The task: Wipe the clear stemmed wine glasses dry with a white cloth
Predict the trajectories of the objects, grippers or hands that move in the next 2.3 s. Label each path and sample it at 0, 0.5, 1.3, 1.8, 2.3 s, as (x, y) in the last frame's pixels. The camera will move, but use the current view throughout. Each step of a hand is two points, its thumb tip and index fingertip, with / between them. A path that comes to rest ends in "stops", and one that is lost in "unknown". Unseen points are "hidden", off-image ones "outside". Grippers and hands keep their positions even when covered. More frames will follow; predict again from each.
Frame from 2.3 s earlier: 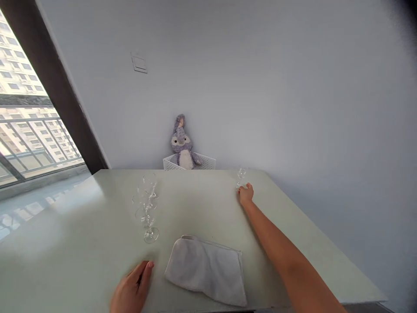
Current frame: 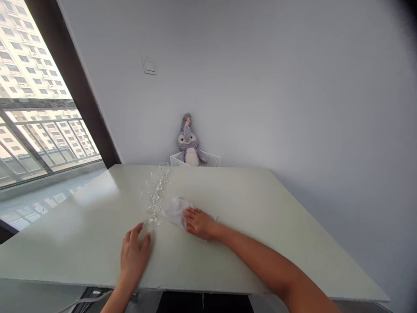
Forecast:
white cloth: (182, 213) (216, 173) (281, 193) (225, 188) (198, 205)
left hand: (148, 233)/(143, 224) (150, 239)/(148, 233) stops
right hand: (187, 227)/(182, 216) (214, 180)/(214, 175) (272, 197)/(275, 193) (217, 193)/(221, 187) (197, 216)/(195, 206)

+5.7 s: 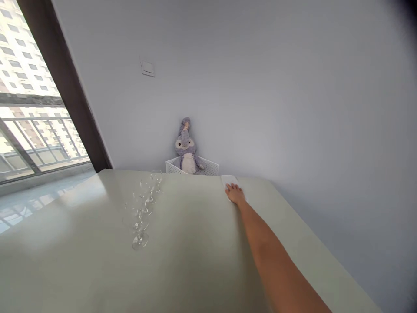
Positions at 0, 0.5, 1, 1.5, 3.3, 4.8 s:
white cloth: (230, 183) (293, 219) (220, 258) (181, 259) (208, 231) (195, 232)
clear stemmed wine glass: (137, 230) (137, 230) (137, 230) (135, 231) (189, 211) (192, 217)
right hand: (227, 190)/(228, 185) (292, 230)/(292, 221) (221, 263)/(219, 257) (173, 254)/(173, 242) (204, 215)/(201, 210) (194, 232)/(195, 228)

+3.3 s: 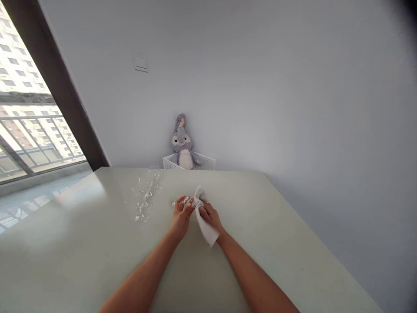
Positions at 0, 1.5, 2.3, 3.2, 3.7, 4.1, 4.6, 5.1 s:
white cloth: (205, 219) (193, 222) (199, 221) (217, 192) (206, 202) (207, 204) (204, 204) (188, 239)
clear stemmed wine glass: (187, 203) (191, 209) (191, 204) (193, 199) (197, 208) (202, 204) (199, 199) (187, 209)
left hand: (189, 203)/(185, 198) (190, 203)/(195, 202) (195, 207)/(196, 197) (188, 207)/(187, 208) (199, 218)/(199, 216) (198, 212)/(198, 202) (200, 212)/(201, 205) (181, 213)/(192, 202)
right hand: (201, 205)/(198, 201) (192, 221)/(194, 217) (200, 208)/(197, 211) (220, 197)/(216, 195) (204, 205)/(202, 208) (215, 197)/(208, 198) (203, 208)/(203, 207) (195, 230)/(190, 231)

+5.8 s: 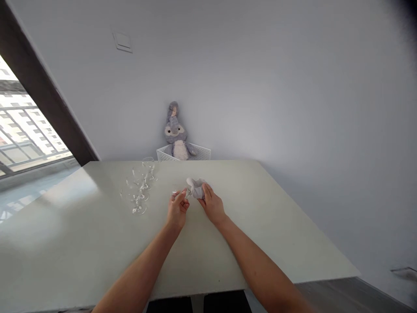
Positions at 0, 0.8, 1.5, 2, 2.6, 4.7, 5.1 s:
white cloth: (197, 189) (200, 226) (198, 218) (198, 218) (206, 205) (255, 193) (230, 201)
clear stemmed wine glass: (185, 192) (193, 200) (244, 170) stops
clear stemmed wine glass: (137, 201) (137, 201) (137, 201) (137, 201) (137, 201) (195, 189) (189, 188)
left hand: (185, 193)/(181, 191) (202, 206)/(190, 192) (200, 205)/(198, 192) (191, 197)/(189, 190) (173, 194)/(170, 190) (188, 188)/(186, 189) (182, 188)/(180, 190)
right hand: (200, 198)/(201, 185) (196, 201)/(195, 197) (241, 173)/(240, 174) (218, 187)/(214, 186) (208, 198)/(211, 195) (253, 186)/(253, 188) (235, 187)/(238, 191)

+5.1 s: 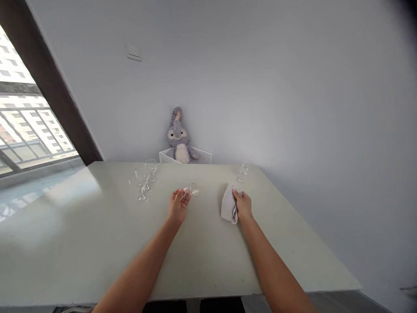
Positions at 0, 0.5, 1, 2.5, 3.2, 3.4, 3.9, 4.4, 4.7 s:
white cloth: (229, 205) (230, 195) (231, 201) (208, 214) (210, 215) (217, 205) (204, 211) (224, 199) (213, 204)
clear stemmed wine glass: (190, 190) (188, 192) (189, 192) (198, 200) (206, 204) (205, 205) (202, 208) (209, 202) (208, 193)
left hand: (182, 190)/(181, 192) (181, 191)/(179, 192) (185, 193)/(182, 193) (201, 202)/(204, 195) (200, 208)/(202, 203) (200, 209)/(197, 217) (197, 211)/(197, 216) (204, 208)/(205, 202) (203, 206)/(205, 199)
right hand: (235, 191)/(238, 196) (232, 194)/(238, 196) (232, 193)/(234, 192) (209, 205)/(202, 207) (212, 214)/(209, 213) (219, 207)/(215, 208) (200, 214)/(199, 200) (220, 194)/(216, 196) (210, 201)/(208, 198)

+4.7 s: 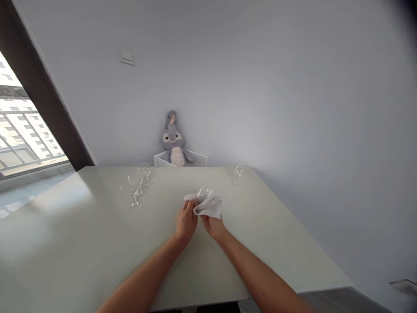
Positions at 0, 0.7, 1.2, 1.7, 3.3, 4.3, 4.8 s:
white cloth: (207, 207) (195, 227) (198, 214) (192, 222) (197, 227) (202, 230) (194, 217)
clear stemmed wine glass: (202, 196) (191, 201) (185, 201) (177, 196) (242, 180) stops
clear stemmed wine glass: (134, 194) (134, 194) (134, 194) (134, 194) (134, 194) (140, 190) (177, 198)
left hand: (197, 209)/(199, 202) (191, 209)/(197, 200) (188, 198)/(187, 195) (176, 194)/(171, 192) (183, 201)/(180, 196) (138, 191)/(143, 193) (181, 199)/(179, 192)
right hand: (204, 204)/(202, 201) (194, 217)/(190, 222) (200, 216)/(197, 211) (196, 227)/(190, 223) unknown

